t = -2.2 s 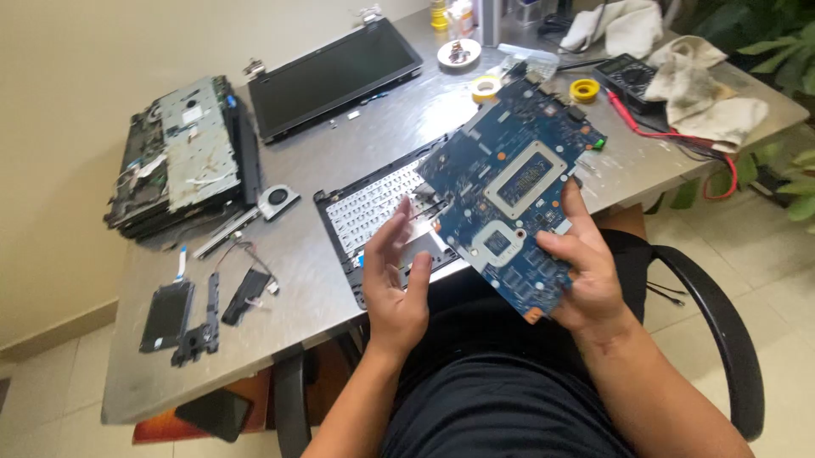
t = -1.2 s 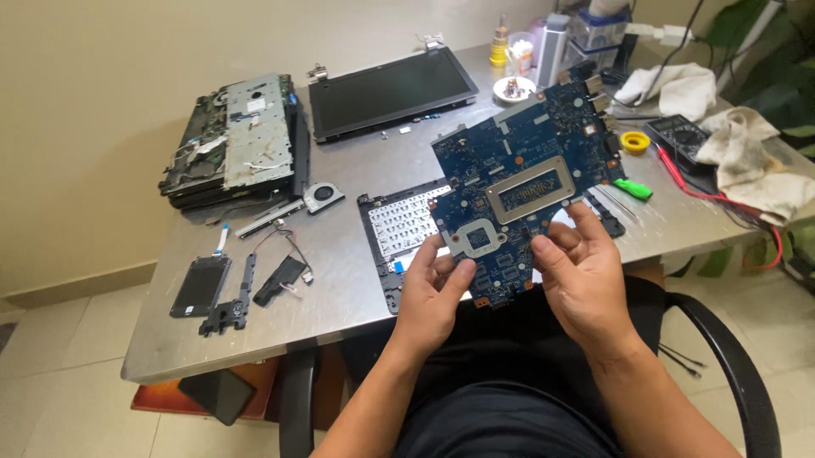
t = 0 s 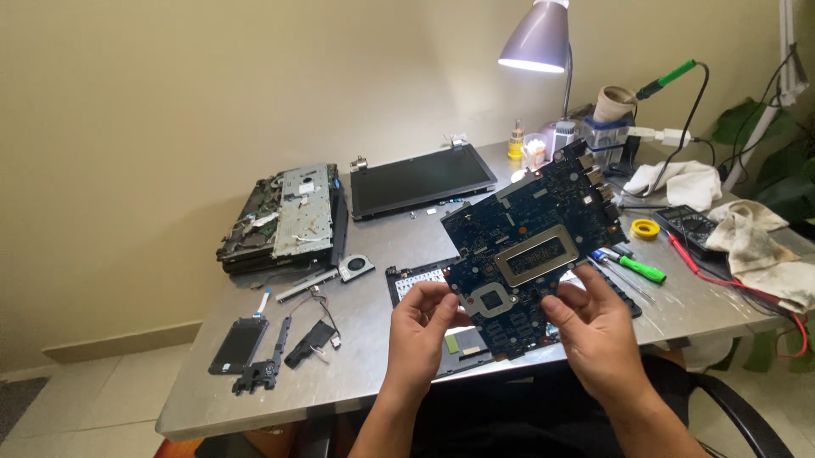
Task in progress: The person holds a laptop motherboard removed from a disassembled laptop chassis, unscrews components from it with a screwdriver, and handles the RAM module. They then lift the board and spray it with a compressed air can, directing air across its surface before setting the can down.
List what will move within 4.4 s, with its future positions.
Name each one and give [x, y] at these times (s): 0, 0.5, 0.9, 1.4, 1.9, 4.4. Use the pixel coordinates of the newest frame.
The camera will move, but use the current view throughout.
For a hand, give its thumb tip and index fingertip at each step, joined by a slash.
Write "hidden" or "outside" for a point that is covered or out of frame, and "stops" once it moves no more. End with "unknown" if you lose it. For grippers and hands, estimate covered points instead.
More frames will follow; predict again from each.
blue laptop motherboard: [530, 249] [481, 220] [483, 220] [470, 221] [458, 238] [473, 212]
left hand: [456, 298]/[455, 295] [441, 283]/[444, 264] [449, 298]/[446, 278] [431, 294]/[429, 276] [389, 233]/[394, 218] [364, 238]/[389, 228]
right hand: [549, 301]/[576, 263] [564, 233]/[544, 192] [554, 222]/[535, 176] [544, 224]/[526, 193] [503, 232]/[493, 204] [500, 213]/[496, 232]

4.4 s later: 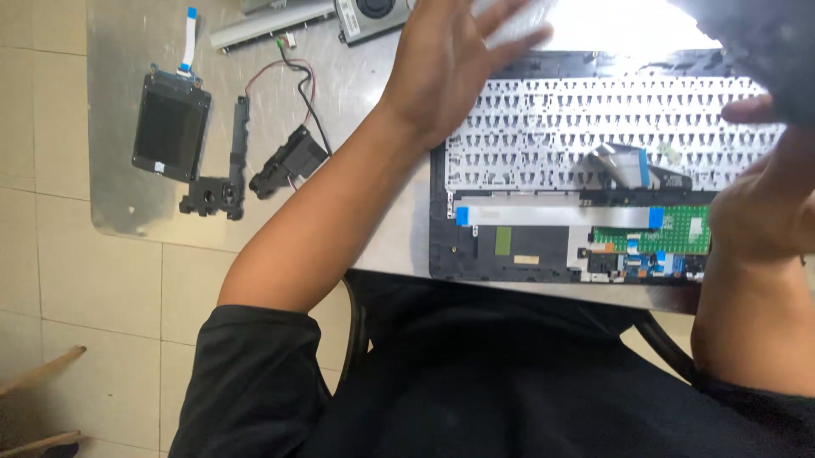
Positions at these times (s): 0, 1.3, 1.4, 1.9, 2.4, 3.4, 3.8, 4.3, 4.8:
blue laptop motherboard: [762, 51] [482, 151] [485, 164] [528, 181] [577, 115] [559, 127] [590, 97] [638, 107] [576, 99]
left hand: outside [506, 47]/[515, 65] [513, 60]/[506, 92] [535, 54]/[534, 87] [488, 23]/[491, 39] [498, 49]/[482, 62] [507, 56]/outside [541, 42]/[541, 46] outside
right hand: outside/[747, 128] [608, 185]/[622, 103] [602, 191]/[641, 83] [640, 156]/[653, 111] [730, 90]/[732, 50] [645, 117]/[698, 39] [714, 89]/[810, 6] outside/[814, 101] [806, 158]/[790, 115]

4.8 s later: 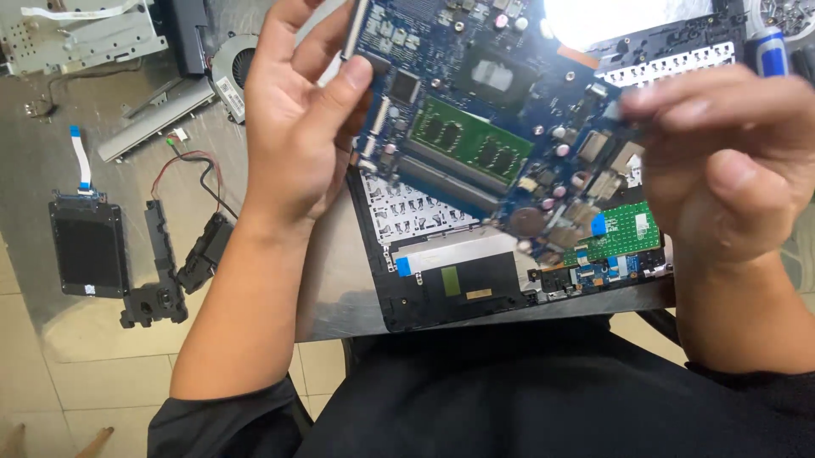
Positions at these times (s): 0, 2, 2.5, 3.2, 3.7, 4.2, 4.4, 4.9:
blue laptop motherboard: [490, 121] [624, 157] [609, 156] [644, 157] stops
blue-handled screwdriver: [772, 61] [772, 61] [772, 61] [772, 61] [772, 61] [772, 61] outside outside
left hand: [362, 69]/outside [462, 195]/[476, 102] [466, 197]/[478, 105] [458, 200]/[471, 112] [445, 193]/[457, 109] [448, 192]/[459, 106] [457, 192]/[465, 107] [471, 193]/[479, 111]
right hand: [718, 163]/[694, 117] [794, 80]/outside [732, 78]/[757, 69] [787, 75]/outside outside [795, 134]/outside [758, 144]/[809, 93] outside

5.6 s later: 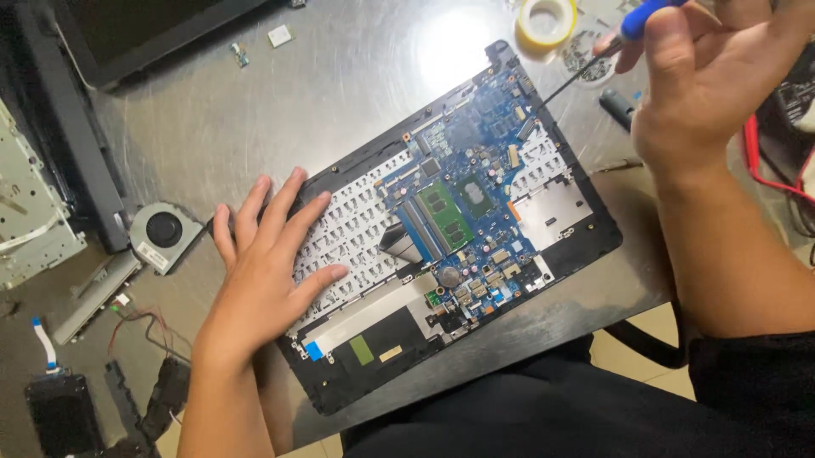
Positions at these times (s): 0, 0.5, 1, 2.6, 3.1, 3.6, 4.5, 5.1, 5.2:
blue-handled screwdriver: [627, 34] outside outside hidden hidden [627, 16] [620, 33] [610, 39] [611, 39]
left hand: [344, 269]/[327, 197] [340, 271]/[326, 200] [342, 271]/[325, 202] [353, 261]/[329, 186] [366, 244]/[335, 176] [348, 266]/[323, 194] stops
right hand: [664, 6]/outside outside outside unknown

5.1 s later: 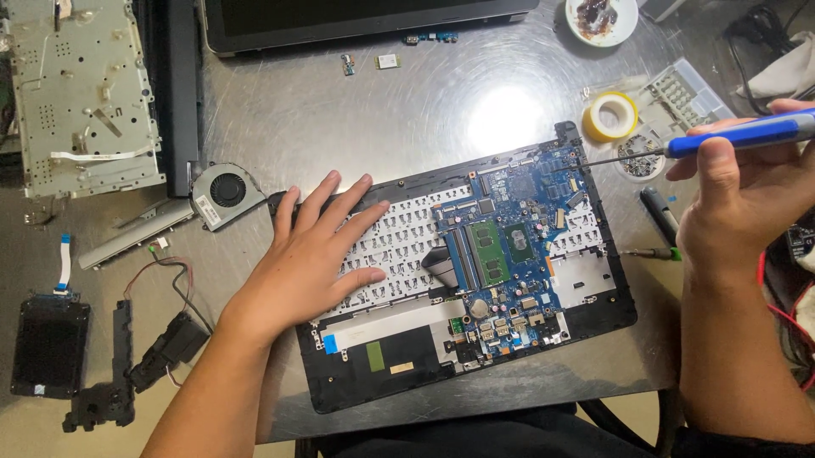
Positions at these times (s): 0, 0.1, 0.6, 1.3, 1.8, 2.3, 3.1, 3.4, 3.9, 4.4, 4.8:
blue-handled screwdriver: [675, 148] [675, 148] [677, 147] [679, 148] [715, 185] [709, 184] [704, 182] [701, 184] [699, 183] stops
right hand: [719, 133]/[768, 113] [719, 134]/[772, 114] [720, 136]/[773, 114] [724, 136]/[773, 112] [749, 143]/[790, 118] [741, 141]/[783, 119] [738, 145]/[794, 117] [732, 147]/[789, 123] [729, 145]/[783, 123] [722, 146]/[783, 123] [722, 146]/[783, 121]

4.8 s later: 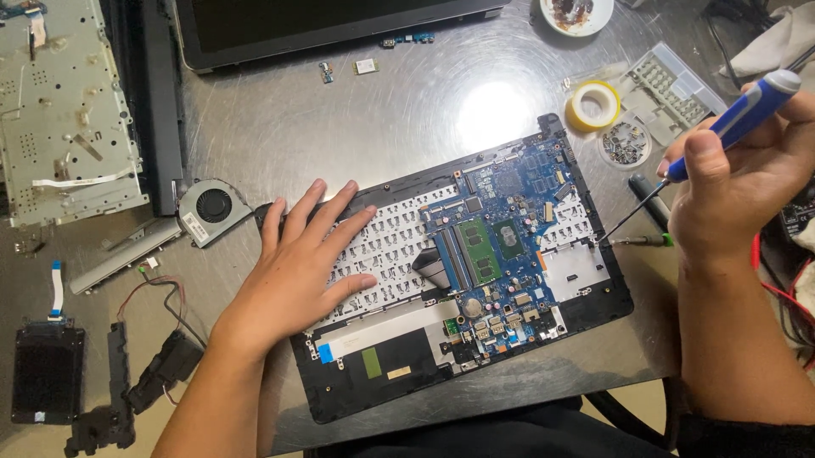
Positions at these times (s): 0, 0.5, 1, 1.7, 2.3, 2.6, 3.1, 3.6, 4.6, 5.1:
blue-handled screwdriver: [679, 170] [643, 176] [597, 198] [587, 209] [595, 187] [598, 188] [586, 190] [592, 180] [593, 172] [598, 174]
left hand: [372, 282]/[373, 210] [373, 282]/[373, 209] [372, 282]/[372, 209] [372, 280]/[372, 209] [372, 279]/[372, 209] [366, 281]/[367, 211] [364, 279]/[367, 211] [368, 279]/[369, 208] [378, 267]/[364, 195] [380, 262]/[364, 195]
right hand: [704, 130]/[763, 101] [628, 168]/[675, 128] [584, 208]/[578, 160] [561, 224]/[539, 180] [563, 196]/[556, 156] [563, 196]/[559, 149] [561, 202]/[548, 146] [577, 191]/[565, 137] [585, 184]/[572, 126] [588, 179]/[628, 195]

